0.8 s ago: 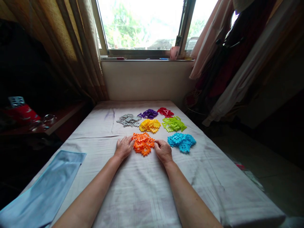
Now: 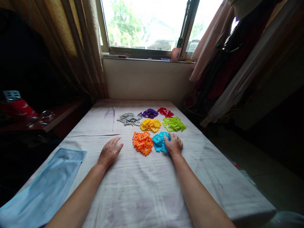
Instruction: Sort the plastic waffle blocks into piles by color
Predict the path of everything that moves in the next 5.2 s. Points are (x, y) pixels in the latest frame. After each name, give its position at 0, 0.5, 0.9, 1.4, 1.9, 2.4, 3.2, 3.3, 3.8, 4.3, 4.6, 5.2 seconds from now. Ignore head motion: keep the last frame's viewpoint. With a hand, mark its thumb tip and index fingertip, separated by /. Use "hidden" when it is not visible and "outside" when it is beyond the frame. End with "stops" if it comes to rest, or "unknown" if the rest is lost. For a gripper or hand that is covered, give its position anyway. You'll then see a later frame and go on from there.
pile of orange waffle blocks: (143, 142) (109, 137) (112, 136) (112, 136) (112, 136) (112, 136) (112, 136) (112, 136) hidden hidden hidden hidden
pile of blue waffle blocks: (161, 141) (124, 140) (125, 140) (125, 140) (125, 140) (125, 140) (125, 140) (125, 140) (125, 140) (125, 140) (125, 140) hidden
pile of lime green waffle blocks: (174, 124) (174, 124) (174, 126) (149, 132) (152, 138) (152, 138) (152, 138) (152, 138) (152, 138) (152, 138) (152, 138) hidden
pile of yellow waffle blocks: (151, 125) (151, 125) (151, 125) (138, 130) (137, 137) (137, 137) (137, 137) (137, 137) (137, 137) (137, 137) (137, 137) hidden
pile of red waffle blocks: (165, 112) (165, 112) (165, 112) (165, 112) (164, 112) (137, 111) (121, 123) (121, 123) (121, 123) (116, 122) (116, 125) hidden
pile of purple waffle blocks: (150, 113) (150, 113) (150, 113) (150, 113) (150, 113) (132, 115) hidden hidden hidden hidden hidden hidden
pile of gray waffle blocks: (129, 119) (129, 119) (129, 119) (129, 119) (129, 119) (123, 120) hidden hidden hidden hidden hidden hidden
heap of mixed-color waffle blocks: hidden hidden hidden hidden hidden hidden (129, 135) (129, 135) (126, 136) (125, 140) (124, 138) (124, 135)
left hand: (122, 145)/(121, 138) (116, 146)/(111, 136) (111, 136)/(106, 131) (107, 129)/(105, 127) (107, 130)/(105, 127) (108, 129)/(106, 127) (110, 130)/(107, 126) (110, 130)/(107, 127) (106, 129)/(104, 126) (107, 131)/(106, 126) (111, 129)/(110, 126) (123, 147)/(117, 130)
right hand: (165, 136)/(167, 133) (131, 132)/(130, 128) (178, 117)/(178, 117) (146, 122)/(144, 119) (163, 108)/(165, 108) (135, 114)/(135, 112) (160, 116)/(162, 115) (151, 117)/(153, 115) (132, 110)/(133, 109) (115, 122)/(117, 121) (120, 130)/(121, 129) (139, 141)/(136, 127)

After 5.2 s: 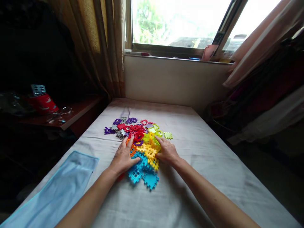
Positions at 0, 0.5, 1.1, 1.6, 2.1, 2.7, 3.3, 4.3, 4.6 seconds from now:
heap of mixed-color waffle blocks: (140, 146) (137, 147) (139, 136) (142, 139) (144, 139) stops
left hand: (137, 158)/(132, 137) (136, 148)/(132, 132) (137, 157)/(135, 143) (120, 126)/(113, 123) (130, 137)/(128, 132) (131, 141)/(130, 136) (132, 142)/(131, 137) stops
right hand: (156, 154)/(153, 136) (151, 131)/(152, 125) (142, 156)/(142, 142) (163, 129)/(167, 126) (159, 139)/(158, 135) (169, 139)/(165, 136) (165, 138)/(162, 137) (162, 137)/(160, 138) (160, 139)/(158, 140)

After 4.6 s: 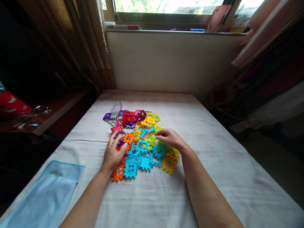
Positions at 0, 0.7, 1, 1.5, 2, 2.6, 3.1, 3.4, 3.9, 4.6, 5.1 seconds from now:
heap of mixed-color waffle blocks: (139, 139) (139, 139) (139, 139) (142, 140) (145, 141) (147, 138) (145, 138) (142, 135) (141, 141) (142, 134) (140, 135)
lime green square frame block: (153, 137) (136, 138) (98, 134) stops
left hand: (125, 144)/(124, 137) (130, 142)/(128, 138) (96, 136)/(92, 132) (113, 115)/(108, 113) (135, 116)/(135, 112) (140, 163)/(139, 142) (127, 148)/(120, 137) (138, 146)/(130, 135) (140, 170)/(134, 149) (119, 119)/(117, 115) (129, 110)/(127, 109)
right hand: (157, 137)/(155, 138) (141, 136)/(142, 136) (152, 129)/(151, 130) (173, 125)/(171, 125) (172, 126)/(170, 126) (171, 125)/(168, 125) (163, 135)/(166, 129) (148, 132)/(151, 126) (157, 156)/(158, 138) (174, 132)/(172, 128) (173, 133)/(173, 129)

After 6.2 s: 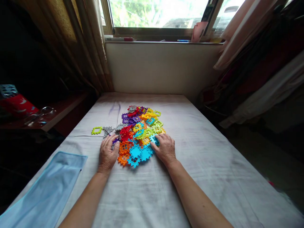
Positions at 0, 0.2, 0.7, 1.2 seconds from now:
blue window waffle block: (154, 139) (154, 138) (179, 134) (182, 134)
right hand: (152, 142)/(154, 137) (152, 140)/(153, 134) (177, 136)/(180, 131) (166, 136)/(166, 131)

